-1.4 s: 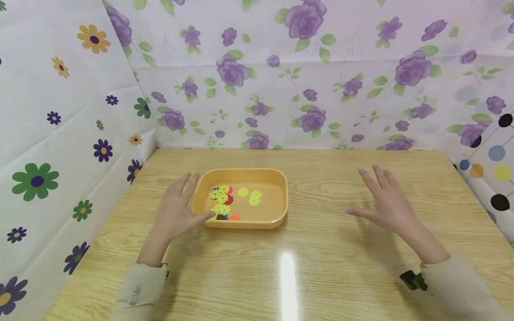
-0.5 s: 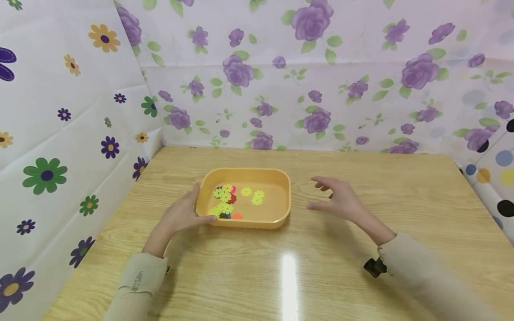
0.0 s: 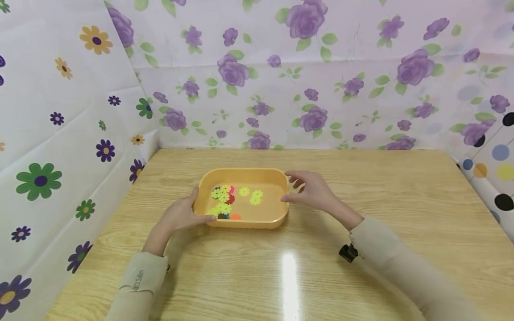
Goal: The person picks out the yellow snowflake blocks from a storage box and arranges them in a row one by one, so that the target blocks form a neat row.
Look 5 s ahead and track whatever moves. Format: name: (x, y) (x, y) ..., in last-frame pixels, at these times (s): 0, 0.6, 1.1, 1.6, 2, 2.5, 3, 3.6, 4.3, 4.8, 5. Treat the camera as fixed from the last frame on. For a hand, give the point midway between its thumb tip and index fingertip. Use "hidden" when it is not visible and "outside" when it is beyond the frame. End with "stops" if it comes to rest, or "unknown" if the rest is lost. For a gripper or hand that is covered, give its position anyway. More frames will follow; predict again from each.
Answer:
right hand: (280, 186) (263, 183) (255, 187) (252, 186) (253, 190) (255, 192) (254, 194) (249, 192) (246, 188) (250, 188) (253, 186)

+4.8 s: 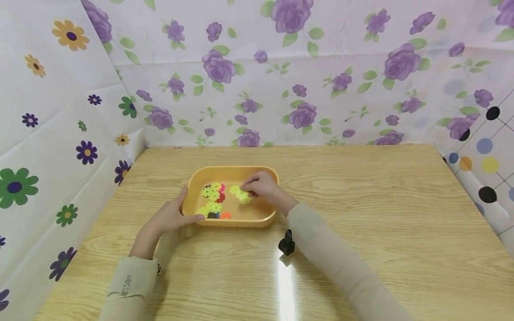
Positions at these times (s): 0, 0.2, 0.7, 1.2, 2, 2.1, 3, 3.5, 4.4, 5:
yellow snowflake block: (242, 194) (245, 192) (252, 188) (265, 184) (292, 172) (294, 171) (298, 178) stops
right hand: (239, 188) (242, 186) (251, 181) (264, 179) (291, 168) (293, 167) (298, 175) (300, 170) (285, 169) (268, 173)

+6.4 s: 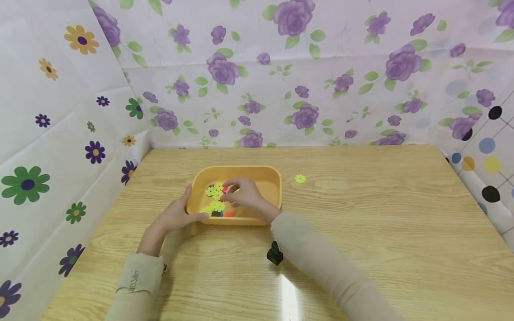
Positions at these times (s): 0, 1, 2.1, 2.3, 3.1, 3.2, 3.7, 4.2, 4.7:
yellow snowflake block: (218, 206) (218, 206) (219, 205) (219, 205) (219, 202) (220, 202) (224, 196) (235, 191) (246, 187)
right hand: (220, 192) (216, 201) (219, 205) (221, 204) (221, 197) (221, 196) (224, 191) (235, 186) (247, 182)

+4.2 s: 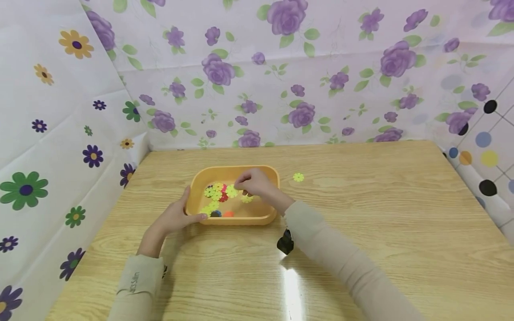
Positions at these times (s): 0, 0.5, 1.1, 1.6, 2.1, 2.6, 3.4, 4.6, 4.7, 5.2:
yellow snowflake block: (232, 191) (243, 187) (263, 184) (279, 181) (294, 177) (306, 173) (312, 177) hidden hidden (313, 177)
right hand: (233, 186) (244, 182) (263, 179) (280, 176) (295, 173) (305, 170) (313, 173) (290, 169) (286, 170) (267, 174)

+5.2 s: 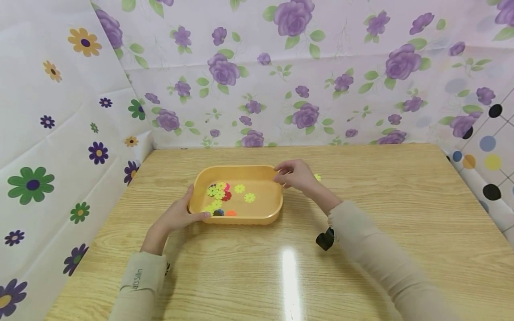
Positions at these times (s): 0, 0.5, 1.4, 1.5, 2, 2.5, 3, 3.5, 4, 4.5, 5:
yellow snowflake block: (250, 197) (250, 197) (249, 197) (246, 199) (245, 198) (245, 199) (244, 200) (244, 198) (247, 194) (251, 191) (261, 189)
right hand: (271, 174) (252, 179) (250, 191) (248, 193) (245, 198) (246, 200) (244, 196) (242, 192) (246, 189) (249, 187) (259, 184)

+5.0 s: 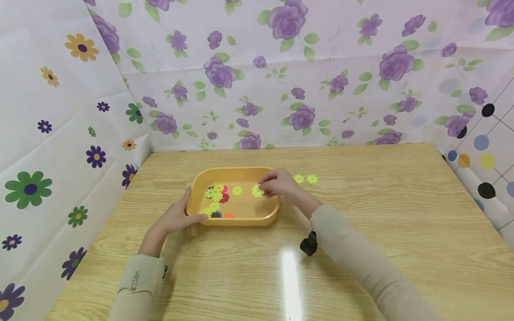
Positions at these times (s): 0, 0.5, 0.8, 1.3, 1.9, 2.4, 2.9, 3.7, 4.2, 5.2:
yellow snowflake block: (258, 190) (269, 187) (278, 185) (299, 179) (321, 172) (324, 174) (325, 177) stops
right hand: (256, 185) (267, 182) (277, 179) (297, 174) (319, 168) (322, 170) (322, 173) (321, 168) (309, 168) (269, 174)

